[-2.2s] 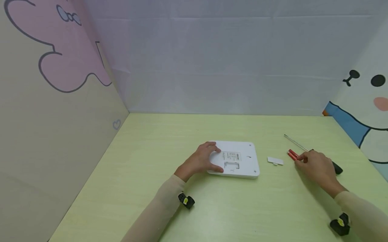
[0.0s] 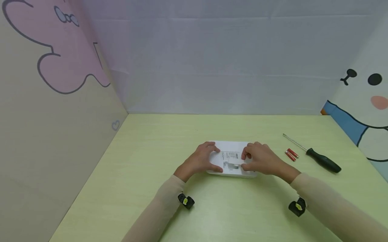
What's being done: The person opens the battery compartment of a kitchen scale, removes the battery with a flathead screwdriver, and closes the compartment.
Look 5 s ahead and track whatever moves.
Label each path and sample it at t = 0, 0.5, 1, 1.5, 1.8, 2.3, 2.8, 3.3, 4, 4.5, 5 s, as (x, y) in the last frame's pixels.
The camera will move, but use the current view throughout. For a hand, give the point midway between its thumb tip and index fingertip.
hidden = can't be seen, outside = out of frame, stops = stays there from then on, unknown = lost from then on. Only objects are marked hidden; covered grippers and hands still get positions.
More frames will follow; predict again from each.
left hand: (220, 162) (220, 161) (220, 161) (219, 161) (220, 161) (220, 161) (220, 161) (211, 150) (206, 155) stops
right hand: (243, 164) (238, 166) (237, 166) (237, 166) (235, 160) (235, 156) (235, 156) (258, 152) (255, 160) (256, 159) (259, 158)

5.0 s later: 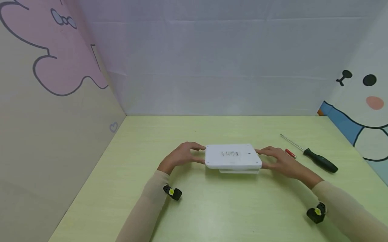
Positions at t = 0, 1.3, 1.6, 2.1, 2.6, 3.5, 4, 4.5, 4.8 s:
white digital kitchen scale: (233, 157) (236, 149) (235, 148) (235, 146) (234, 148) (233, 156) stops
left hand: (205, 156) (208, 148) (209, 146) (209, 147) (209, 153) (209, 160) (210, 141) (211, 143) (208, 147)
right hand: (256, 158) (260, 155) (259, 152) (258, 150) (256, 154) (254, 159) (257, 173) (258, 173) (259, 170)

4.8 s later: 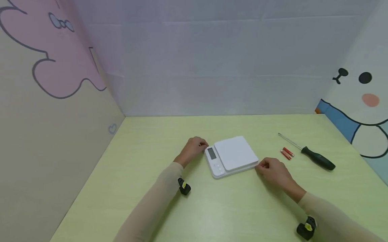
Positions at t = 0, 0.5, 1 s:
left hand: (206, 147) (203, 155) (204, 162)
right hand: (257, 169) (253, 166) (249, 164)

